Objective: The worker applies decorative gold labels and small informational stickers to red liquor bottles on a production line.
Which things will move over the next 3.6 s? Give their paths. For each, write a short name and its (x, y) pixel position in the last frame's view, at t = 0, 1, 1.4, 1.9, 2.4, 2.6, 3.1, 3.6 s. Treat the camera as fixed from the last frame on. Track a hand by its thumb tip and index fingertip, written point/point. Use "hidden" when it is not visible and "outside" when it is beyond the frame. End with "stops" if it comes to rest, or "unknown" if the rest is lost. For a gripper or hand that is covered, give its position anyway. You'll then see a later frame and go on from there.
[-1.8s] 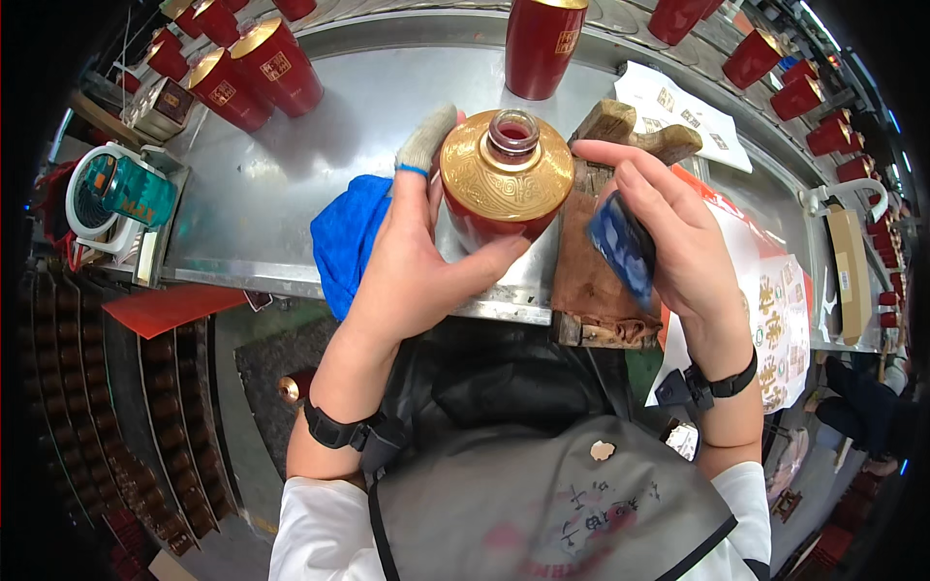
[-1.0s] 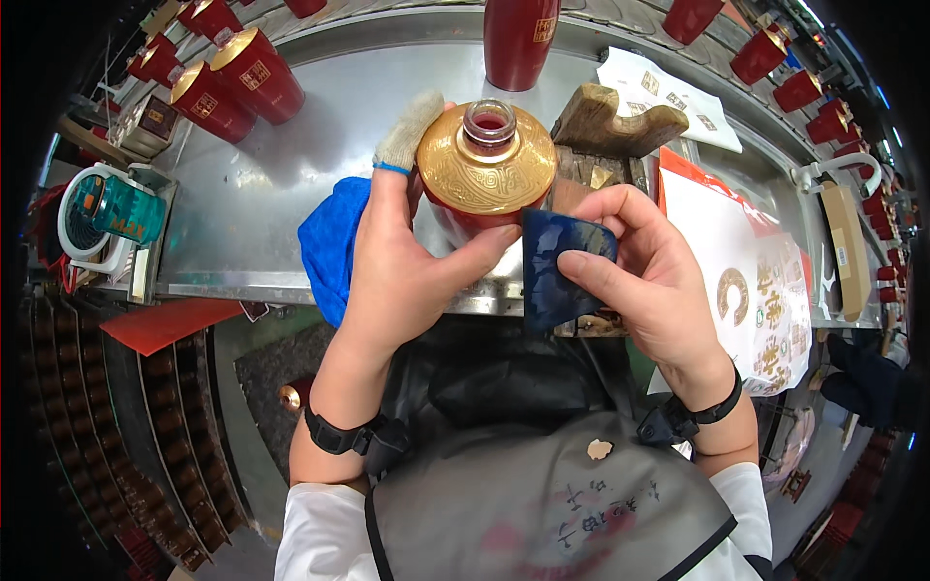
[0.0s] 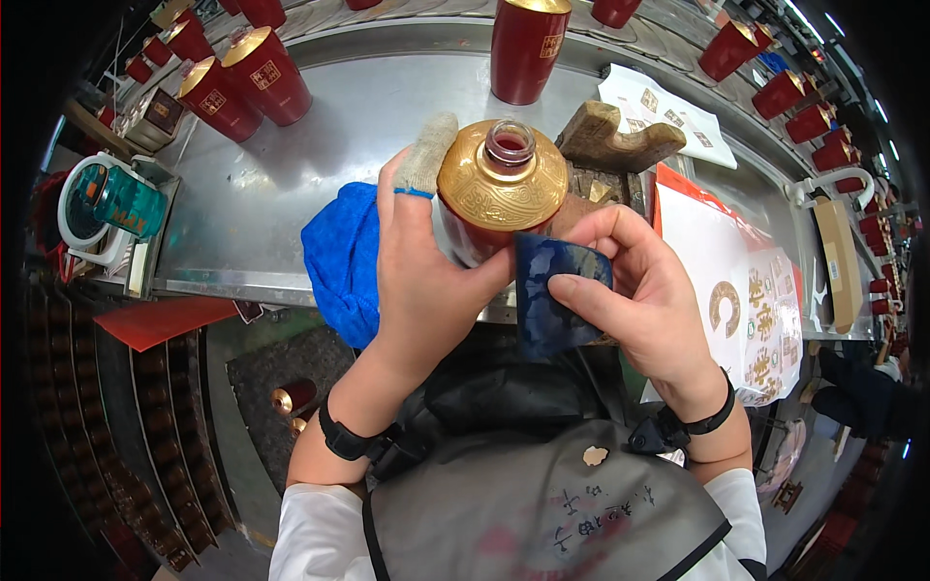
left hand: (524, 239)/(450, 134) (491, 265)/(454, 203) (487, 258)/(525, 223) (499, 270)/(514, 214) (476, 273)/(469, 207) (484, 271)/(481, 208) (497, 259)/(514, 220) (485, 251)/(533, 223)
right hand: (558, 284)/(564, 242) (560, 280)/(562, 245) (562, 271)/(563, 237) (571, 278)/(571, 243) (566, 276)/(569, 241) (563, 274)/(568, 239) (554, 271)/(554, 232) (563, 266)/(550, 229)

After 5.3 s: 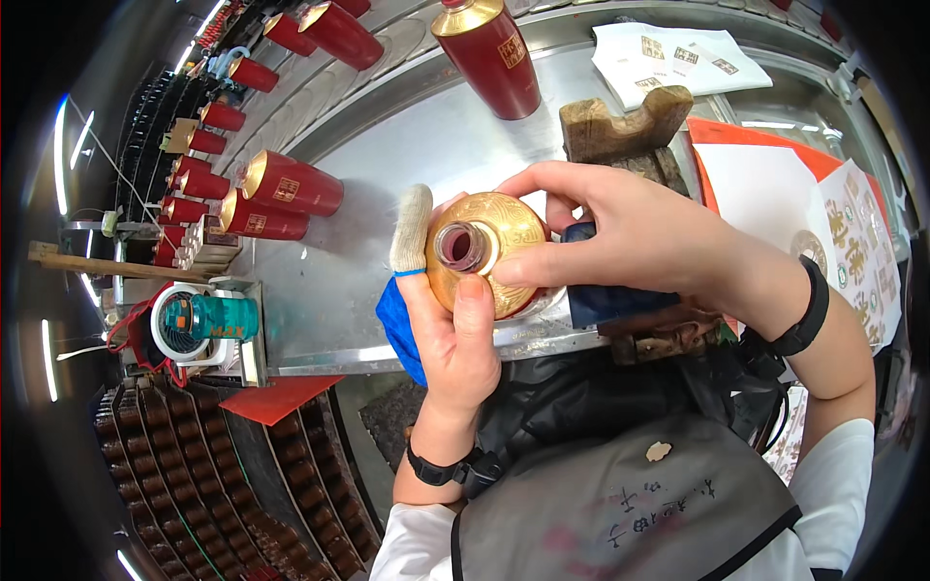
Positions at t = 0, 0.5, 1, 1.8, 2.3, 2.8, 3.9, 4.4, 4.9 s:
dark blue rubber scraper: (610, 290) (631, 298) (611, 301) (622, 304) (615, 308) (624, 293) (568, 203) (569, 212) (606, 190)
left hand: (469, 275)/(418, 198) (463, 272)/(425, 183) (494, 263)/(430, 191) (481, 290)/(439, 194) (497, 300)/(439, 197) (497, 302)/(436, 196) (466, 258)/(417, 180) (478, 263)/(422, 185) (502, 261)/(414, 187)
right hand: (514, 277)/(506, 216) (534, 277)/(512, 214) (527, 285)/(499, 210) (531, 261)/(502, 209) (540, 278)/(501, 191) (544, 221)/(532, 207) (548, 224)/(531, 174) (550, 232)/(530, 181) (585, 179)/(567, 161)

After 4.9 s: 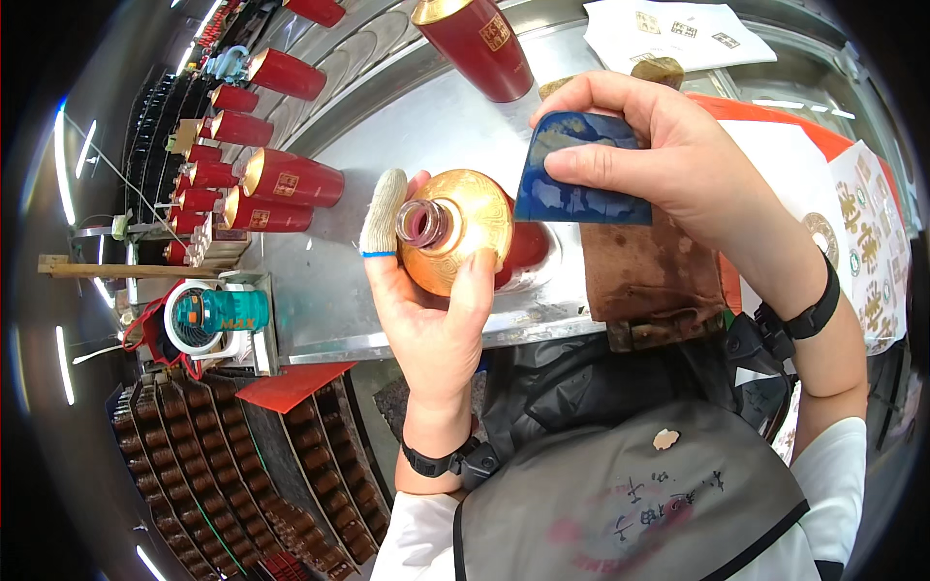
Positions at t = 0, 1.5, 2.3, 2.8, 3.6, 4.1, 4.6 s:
red bottle with gold shoulder: (472, 232) (472, 229) (482, 226) (487, 224) (492, 227) (510, 218) (504, 227)
dark blue rubber scraper: (581, 171) (586, 260) (594, 256) (526, 260) (515, 309) (536, 325) (518, 286)
left hand: (483, 248)/(394, 180) (504, 251)/(414, 176) (496, 261)/(425, 187) (538, 282)/(435, 158) (559, 279)/(442, 171) (577, 254)/(433, 182) (536, 290)/(469, 152)
right hand: (554, 162)/(542, 143) (508, 180)/(530, 206) (508, 182)/(546, 220) (570, 254)/(488, 235) (565, 320)/(496, 296) (588, 326)/(501, 304) (552, 296)/(472, 275)

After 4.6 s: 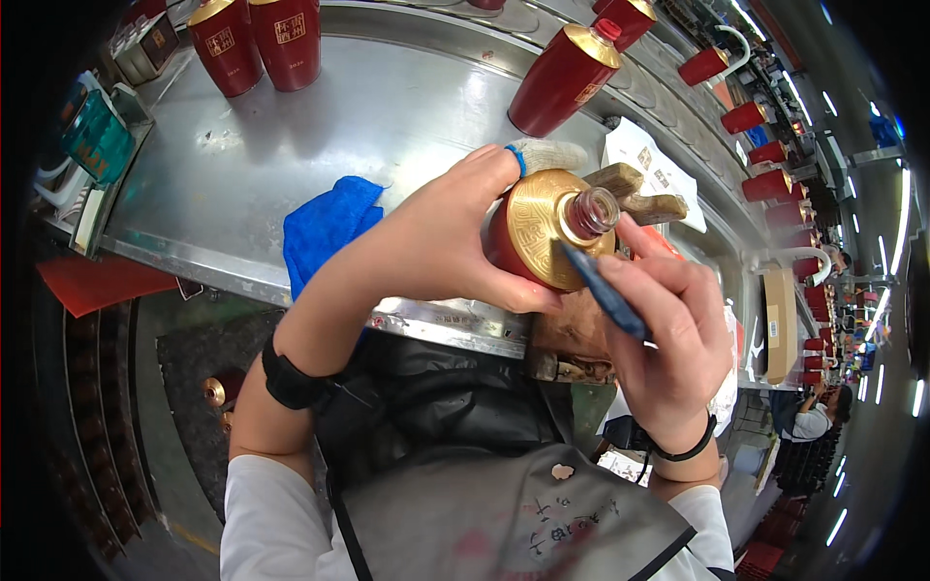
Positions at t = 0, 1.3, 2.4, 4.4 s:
dark blue rubber scraper: (603, 290) (599, 299) (558, 340) (526, 346)
left hand: (534, 298)/(564, 158) (524, 292)/(543, 136) (553, 290)/(532, 165) (545, 288)/(493, 158)
right hand: (597, 310)/(600, 263) (599, 307)/(606, 266) (580, 337)/(558, 307) (563, 334)/(543, 309)

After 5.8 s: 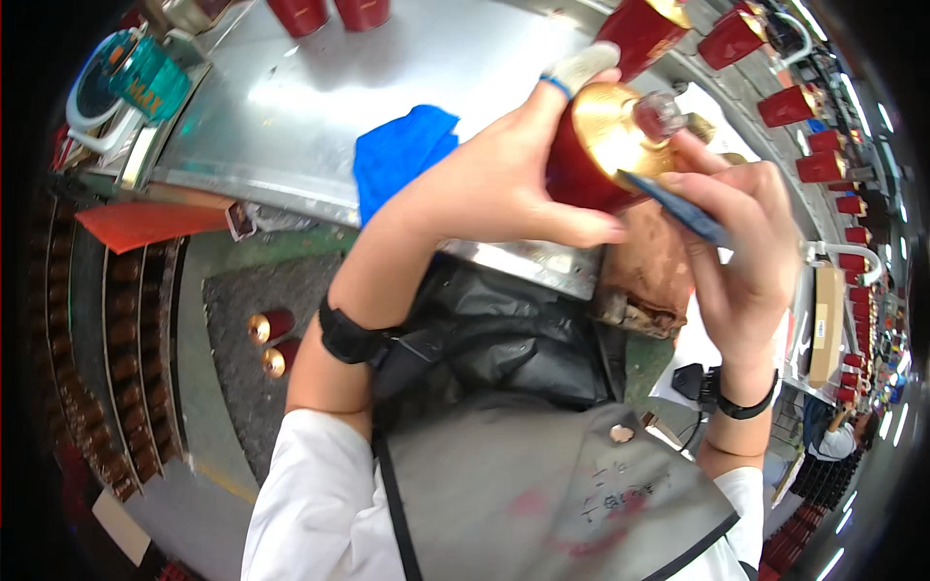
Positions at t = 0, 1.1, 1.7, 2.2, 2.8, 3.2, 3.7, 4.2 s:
red bottle with gold shoulder: (603, 148) (616, 167) (609, 167) (631, 175) (612, 200) (674, 152) (685, 242) (660, 228)
dark blue rubber scraper: (676, 208) (695, 238) (661, 251) (706, 226) (671, 115) (759, 122) (737, 316) (697, 292)
left hand: (612, 227)/(606, 61) (628, 238)/(596, 101) (617, 244)/(615, 88) (649, 249)/(606, 117) (592, 267)/(588, 134) (695, 167)/(633, 40) (691, 158)/(700, 188) (657, 155)/(654, 136)
right hand: (677, 208)/(678, 174) (669, 229)/(674, 192) (684, 253)/(672, 210) (672, 252)/(669, 210) (675, 113)/(660, 79) (767, 112)/(758, 72) (734, 246)/(697, 250) (689, 223)/(674, 208)

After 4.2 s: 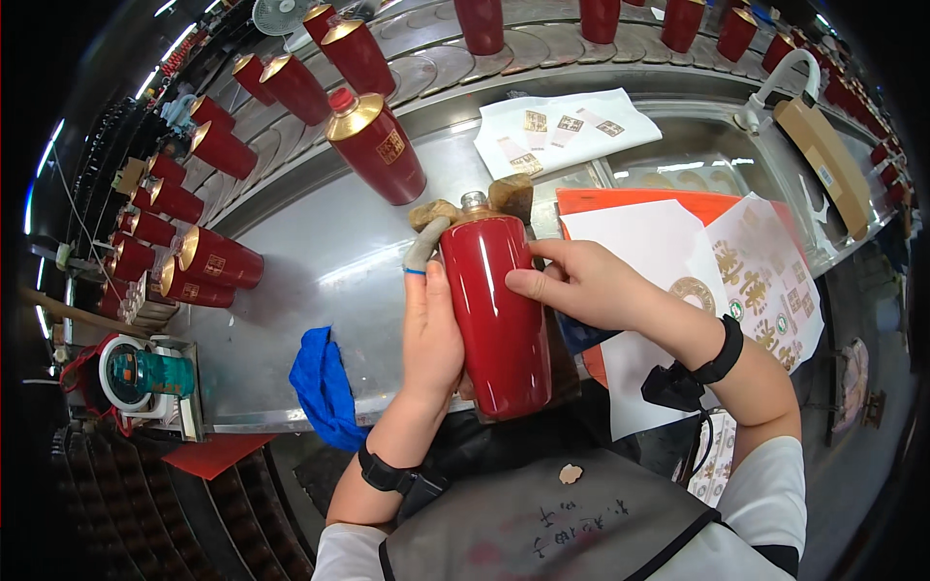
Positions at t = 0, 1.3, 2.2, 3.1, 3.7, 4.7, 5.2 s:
dark blue rubber scraper: (584, 331) (766, 261) (738, 211) (721, 153) (709, 145) (704, 201) (690, 374)
gold character label decal: hidden (726, 276) (720, 217) (693, 157) (673, 127) (604, 204) (588, 342)
left hand: (434, 263)/(442, 230) (526, 406)/(442, 297) (527, 416)/(451, 304) (463, 364)/(456, 293) (521, 382)/(445, 271) (519, 395)/(462, 260) (513, 390)/(462, 278)
right hand: (513, 286)/(515, 267) (731, 257)/(723, 210) (710, 211)/(698, 191) (687, 143)/(688, 141) (674, 114)/(676, 105) (603, 125)/(604, 120) (598, 300)/(590, 265)

